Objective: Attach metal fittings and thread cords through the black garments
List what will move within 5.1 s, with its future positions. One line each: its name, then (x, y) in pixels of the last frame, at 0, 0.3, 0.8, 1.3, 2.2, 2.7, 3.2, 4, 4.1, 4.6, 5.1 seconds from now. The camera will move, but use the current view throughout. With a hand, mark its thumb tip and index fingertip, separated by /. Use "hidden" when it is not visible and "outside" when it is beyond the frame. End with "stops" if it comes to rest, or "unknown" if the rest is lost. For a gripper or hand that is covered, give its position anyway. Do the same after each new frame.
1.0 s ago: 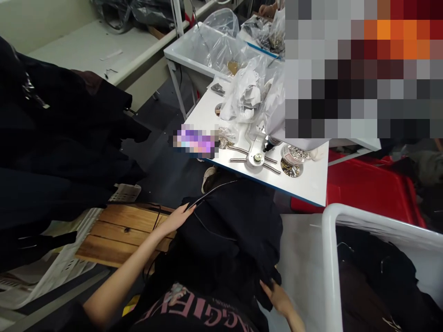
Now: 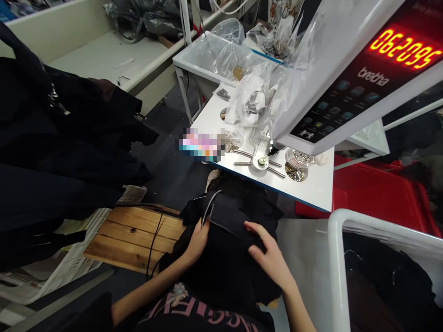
black garment with light piping: (227, 251) (229, 253) (231, 250) (228, 247) (229, 261) (236, 250) (236, 249) (235, 248) (234, 249) (234, 257) (234, 254)
left hand: (212, 214)/(216, 210) (213, 224)/(219, 219) (234, 217)/(235, 218) (212, 281)/(248, 244) (280, 245)/(280, 245) (254, 216)/(253, 219) (248, 220)/(254, 214) (247, 215)/(253, 219) (249, 222)/(255, 220) (247, 232)/(260, 230) (246, 230)/(251, 231)
right hand: (249, 236)/(249, 218) (261, 226)/(254, 222) (263, 224)/(253, 223) (229, 317)/(230, 307) (254, 296)/(251, 299) (265, 234)/(260, 230) (256, 223)/(257, 221) (258, 222)/(259, 222) (257, 223)/(258, 224) (259, 249)/(262, 249) (264, 246)/(265, 250)

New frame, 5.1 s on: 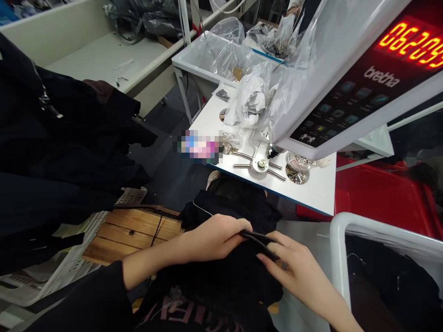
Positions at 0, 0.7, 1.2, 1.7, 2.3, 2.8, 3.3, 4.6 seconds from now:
black garment with light piping: (232, 263) (231, 261) (232, 261) (231, 263) (235, 260) (232, 259) (231, 258) (232, 247)
left hand: (245, 237)/(250, 238) (246, 233)/(249, 229) (246, 233)/(251, 228) (244, 246)/(247, 240) (246, 229)/(246, 235) (245, 226)/(246, 226) (241, 225)/(243, 226) (231, 211)/(232, 218)
right hand: (263, 255)/(265, 259) (265, 236)/(259, 238) (260, 236)/(257, 231) (255, 245)/(251, 242) (252, 231)/(252, 230) (254, 240)/(258, 243) (263, 235)/(257, 234) (333, 176)/(330, 173)

